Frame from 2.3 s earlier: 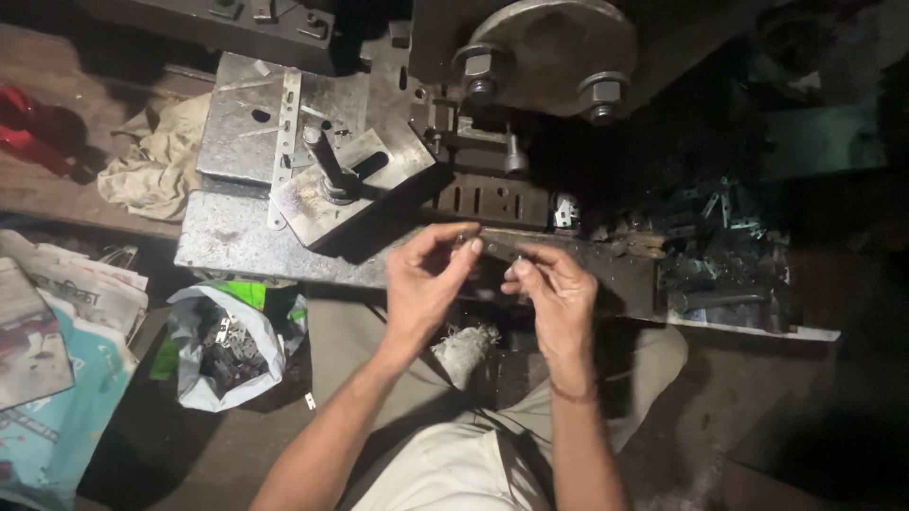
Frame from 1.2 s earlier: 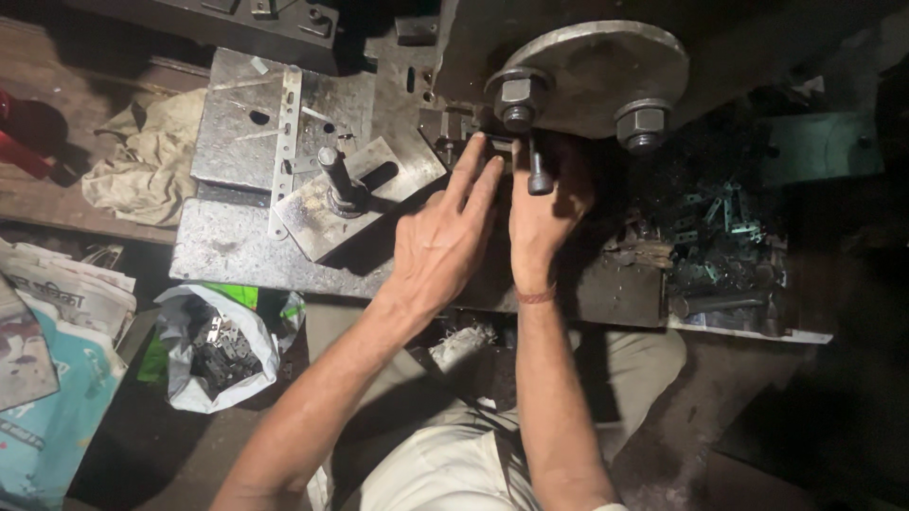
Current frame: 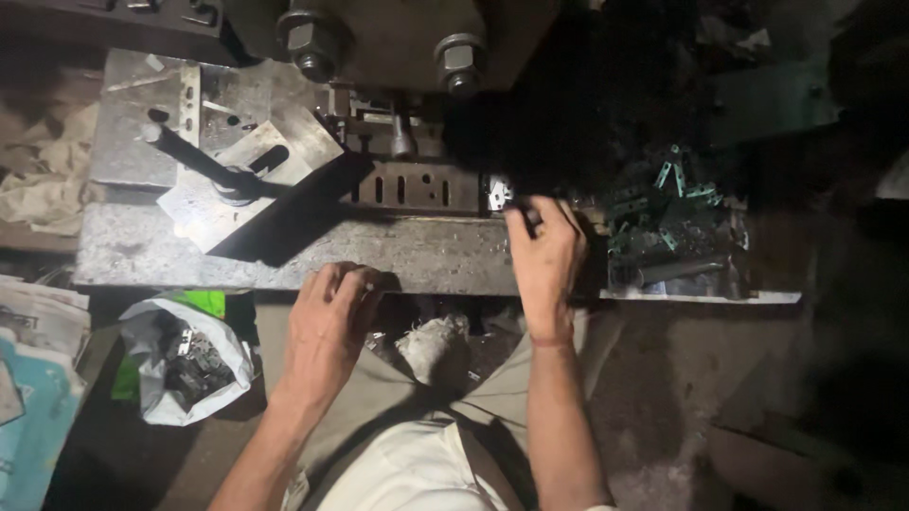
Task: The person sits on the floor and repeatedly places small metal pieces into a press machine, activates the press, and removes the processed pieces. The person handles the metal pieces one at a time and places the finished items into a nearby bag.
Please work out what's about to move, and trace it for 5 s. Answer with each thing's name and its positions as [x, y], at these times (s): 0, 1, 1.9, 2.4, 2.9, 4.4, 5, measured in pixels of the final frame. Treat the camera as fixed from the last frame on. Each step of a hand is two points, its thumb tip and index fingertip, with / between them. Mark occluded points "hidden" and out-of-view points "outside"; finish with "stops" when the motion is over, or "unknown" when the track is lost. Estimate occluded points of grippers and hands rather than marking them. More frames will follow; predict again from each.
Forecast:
small perforated metal strip: hidden hidden hidden [328, 116] [391, 245] hidden hidden
small perforated metal strip: hidden [510, 193] [445, 174] [450, 177] [503, 193] [406, 118] hidden
left hand: [377, 295]/[374, 272] [269, 326]/[255, 304] [302, 283]/[292, 248] [314, 156]/[319, 92] [352, 286]/[366, 258] [382, 197]/[386, 130] [361, 255]/[359, 215]
right hand: [509, 211]/[527, 198] [511, 227]/[513, 210] [446, 192]/[450, 173] [481, 183]/[488, 184] [499, 202]/[509, 196] [441, 139]/[447, 138] [559, 230]/[575, 214]

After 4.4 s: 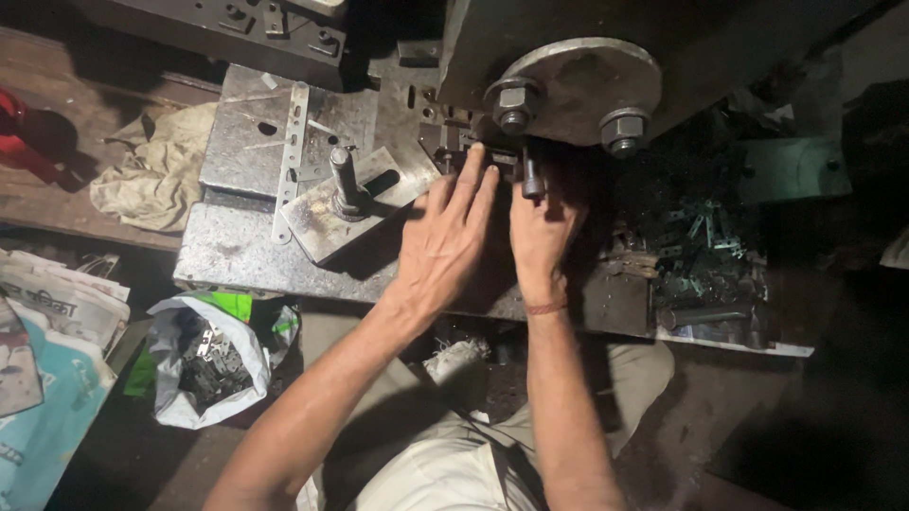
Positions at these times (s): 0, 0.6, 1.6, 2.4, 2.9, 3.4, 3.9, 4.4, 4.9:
small perforated metal strip: hidden hidden [609, 255] [539, 304] [512, 294] [529, 177] [544, 185] [499, 185] [495, 160]
left hand: [466, 224]/[488, 166] [445, 275]/[460, 239] [224, 373]/[215, 369] [506, 301]/[503, 268] [503, 285]/[502, 276] [475, 261]/[470, 219] [465, 252]/[460, 217] [490, 269]/[489, 253] [479, 239]/[489, 197]
right hand: [521, 178]/[525, 178] [610, 272]/[626, 259] [617, 264]/[624, 263] [571, 306]/[579, 298] [516, 309]/[519, 289] [527, 188]/[531, 211] [541, 213]/[542, 214] [533, 202]/[546, 199] [538, 173]/[547, 161]

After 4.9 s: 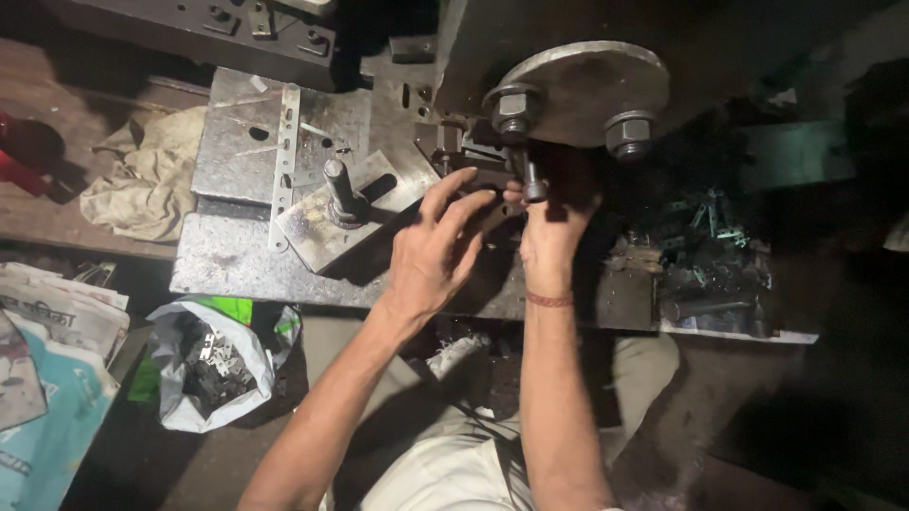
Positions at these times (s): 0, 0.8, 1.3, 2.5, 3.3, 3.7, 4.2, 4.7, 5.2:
small perforated metal strip: hidden hidden hidden [630, 257] [565, 202] [553, 201] [490, 206] [469, 185] [506, 298]
left hand: [476, 239]/[485, 196] [464, 225]/[482, 166] [455, 290]/[475, 262] [474, 294]/[473, 271] [473, 278]/[463, 244] [464, 274]/[453, 243] [453, 270]/[444, 242] [450, 274]/[445, 251] [475, 282]/[462, 243]
right hand: [535, 169]/[544, 156] [519, 180]/[524, 176] [607, 298]/[634, 281] [659, 286]/[658, 279] [565, 231]/[578, 216] [550, 208]/[547, 203] [500, 214]/[504, 196] [473, 209]/[474, 185] [540, 294]/[540, 275]

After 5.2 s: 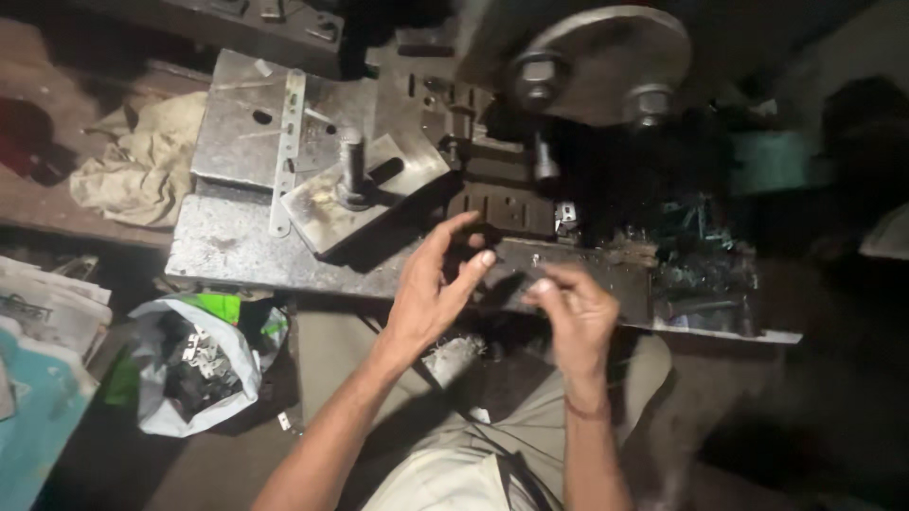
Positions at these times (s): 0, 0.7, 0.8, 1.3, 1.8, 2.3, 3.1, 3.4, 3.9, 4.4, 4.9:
small perforated metal strip: [511, 281] [492, 160] [483, 146] [486, 146] hidden hidden hidden hidden hidden hidden hidden
small perforated metal strip: hidden hidden hidden hidden hidden hidden [609, 263] [599, 264] [551, 285] [511, 295] [533, 161]
left hand: [484, 262]/[470, 223] [480, 243]/[467, 205] [475, 246]/[470, 212] [473, 237]/[493, 179] [456, 211]/[480, 149] [468, 283]/[481, 264] [462, 305]/[472, 275] [381, 296]/[392, 249] [497, 300]/[483, 267] [511, 279]/[522, 259] [416, 261]/[408, 237]
right hand: [545, 277]/[546, 258] [534, 187]/[539, 187] [527, 173]/[527, 173] [510, 154]/[518, 159] [565, 195]/[581, 180] [574, 273]/[591, 256] [640, 270]/[637, 266] [623, 274]/[618, 270] [575, 283]/[574, 274] [514, 311]/[512, 298] [527, 178]/[526, 197]

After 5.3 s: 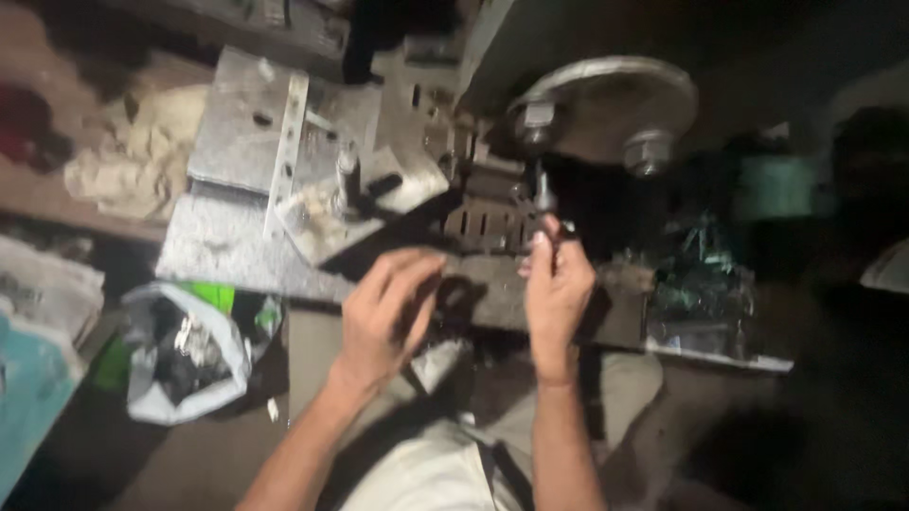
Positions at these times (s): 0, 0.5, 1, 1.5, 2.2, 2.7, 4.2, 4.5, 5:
small perforated metal strip: [547, 213] [531, 266] [498, 175] [516, 177] hidden hidden hidden hidden hidden
small perforated metal strip: hidden hidden hidden hidden hidden hidden [459, 304] [474, 290] [469, 290]
left hand: [436, 293]/[436, 263] [497, 270]/[497, 259] [473, 277]/[482, 231] [466, 252]/[494, 185] [446, 255]/[484, 198] [444, 386]/[461, 357] [383, 347]/[407, 317] [415, 316]/[432, 289] [429, 307]/[433, 291]
right hand: [538, 241]/[539, 224] [544, 272]/[548, 263] [535, 200]/[541, 191] [518, 193]/[523, 200] [603, 298]/[624, 283] [571, 277]/[588, 279] [473, 307]/[474, 297] [478, 298]/[484, 291] [476, 298]/[480, 291]

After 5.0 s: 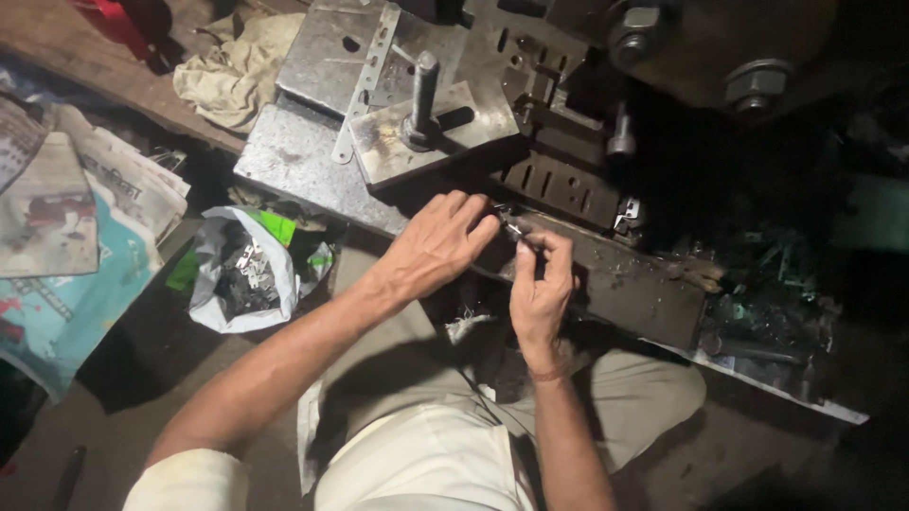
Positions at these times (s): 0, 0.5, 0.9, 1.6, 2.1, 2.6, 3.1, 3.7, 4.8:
small perforated metal strip: [520, 234] [555, 242] [499, 288] [531, 307] [647, 149] [634, 125] [592, 164] [566, 211] [594, 115]
left hand: [476, 240]/[484, 223] [219, 300]/[211, 295] [225, 271]/[200, 254] [529, 319]/[542, 303] [507, 218]/[513, 182] [508, 210]/[516, 176] [503, 205]/[508, 173] [548, 199]/[552, 186] [536, 187]/[579, 120]
right hand: [525, 244]/[531, 238] [545, 244]/[560, 242] [498, 295]/[504, 281] [535, 332]/[540, 311] [625, 181]/[642, 178] [615, 144]/[610, 164] [582, 196]/[605, 176] [575, 229]/[590, 210] [613, 148]/[614, 146]

